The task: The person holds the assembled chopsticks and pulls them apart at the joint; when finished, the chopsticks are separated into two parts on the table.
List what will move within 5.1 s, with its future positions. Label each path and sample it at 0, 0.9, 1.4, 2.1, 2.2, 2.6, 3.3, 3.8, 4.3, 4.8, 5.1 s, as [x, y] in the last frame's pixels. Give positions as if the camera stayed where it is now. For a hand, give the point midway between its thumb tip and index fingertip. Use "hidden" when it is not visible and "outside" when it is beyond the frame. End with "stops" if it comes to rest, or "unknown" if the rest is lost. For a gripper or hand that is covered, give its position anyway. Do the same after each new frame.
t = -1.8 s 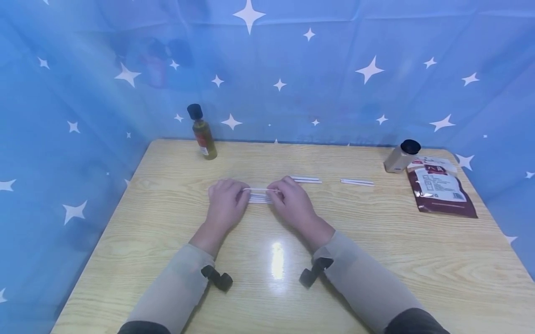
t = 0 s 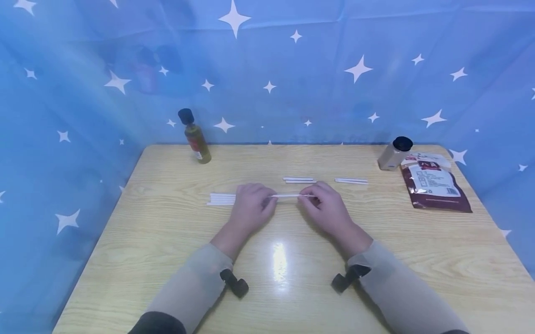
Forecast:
white chopstick: [288, 196] [312, 196] [323, 193] [324, 194] [325, 194] [322, 193] [310, 191] [307, 187] stops
left hand: [283, 197] [310, 198] [321, 194] [323, 194] [323, 195] [321, 194] [318, 191] [314, 187] stops
right hand: [307, 198] [334, 198] [342, 195] [339, 196] [339, 196] [341, 195] [352, 188] [354, 187] stops

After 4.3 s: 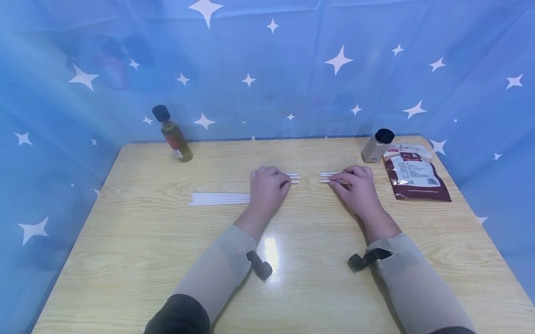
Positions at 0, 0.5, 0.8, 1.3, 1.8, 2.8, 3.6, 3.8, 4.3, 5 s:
left hand: [298, 180] [297, 180] [297, 180] [297, 182] [292, 188] [263, 193] [224, 195] [215, 194] stops
right hand: [338, 181] [339, 179] [340, 178] [337, 180] [335, 179] [306, 185] [271, 191] [265, 192] [255, 193] [255, 197]

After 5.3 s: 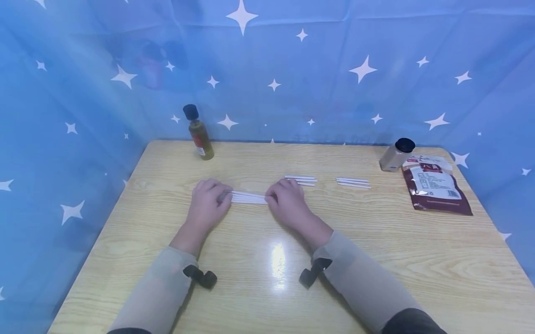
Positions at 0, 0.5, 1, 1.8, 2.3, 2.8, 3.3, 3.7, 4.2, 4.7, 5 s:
white chopstick: [247, 193] [248, 192] [248, 192] [249, 193] [251, 194] [258, 195] [263, 198] [276, 200] [292, 202] [308, 202] [312, 205]
left hand: [237, 193] [237, 191] [238, 191] [241, 193] [243, 194] [253, 196] [259, 199] [270, 202] [286, 202] [300, 203] [304, 205]
right hand: [273, 199] [275, 195] [274, 196] [272, 197] [271, 199] [272, 200] [276, 200] [287, 203] [302, 204] [317, 204] [322, 207]

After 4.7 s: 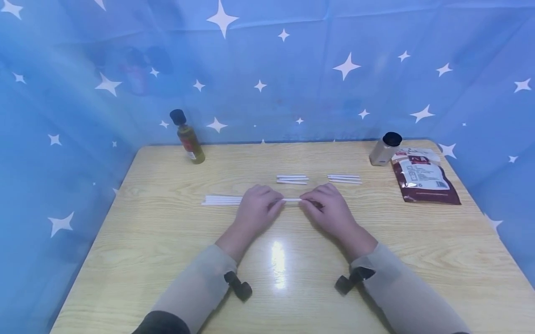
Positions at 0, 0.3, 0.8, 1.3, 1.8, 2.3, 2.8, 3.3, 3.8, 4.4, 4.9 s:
white chopstick: [292, 199] [297, 202] [308, 196] [311, 198] [310, 198] [309, 197] [302, 196] [301, 193] [303, 187] [306, 182] [304, 181]
white chopstick half: hidden hidden hidden hidden hidden hidden [324, 197] [331, 191] [335, 186] [338, 183] [339, 182]
left hand: [291, 202] [295, 204] [307, 199] [309, 200] [309, 201] [308, 202] [307, 200] [308, 194] [307, 188] [309, 184] [310, 183]
right hand: [308, 202] [313, 205] [323, 200] [323, 201] [323, 202] [324, 201] [325, 197] [333, 190] [337, 187] [342, 183] [344, 182]

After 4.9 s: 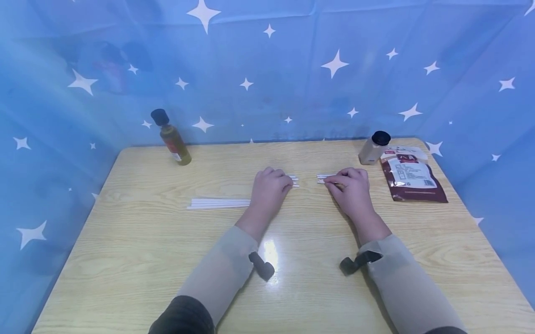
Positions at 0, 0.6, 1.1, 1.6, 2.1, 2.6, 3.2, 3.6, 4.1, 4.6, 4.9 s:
left hand: [299, 184] [302, 185] [289, 190] [263, 193] [244, 195] [226, 196] stops
right hand: [334, 182] [333, 181] [331, 182] [323, 185] [307, 189] [284, 193] [259, 199] [256, 201] [257, 202] [259, 199] [262, 194]

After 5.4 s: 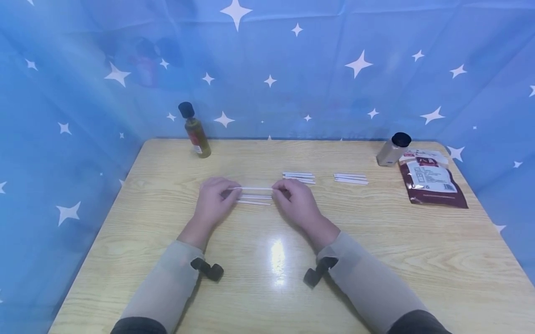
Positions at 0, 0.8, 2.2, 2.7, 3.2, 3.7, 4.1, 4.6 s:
white chopstick: [255, 188] [260, 192] [269, 192] [269, 192] [275, 192] [288, 191] [298, 190] [306, 188]
left hand: [247, 189] [253, 192] [266, 196] [269, 196] [276, 195] [287, 194] [296, 193] [304, 190]
right hand: [280, 191] [281, 194] [288, 194] [288, 194] [293, 195] [304, 194] [313, 193] [321, 191]

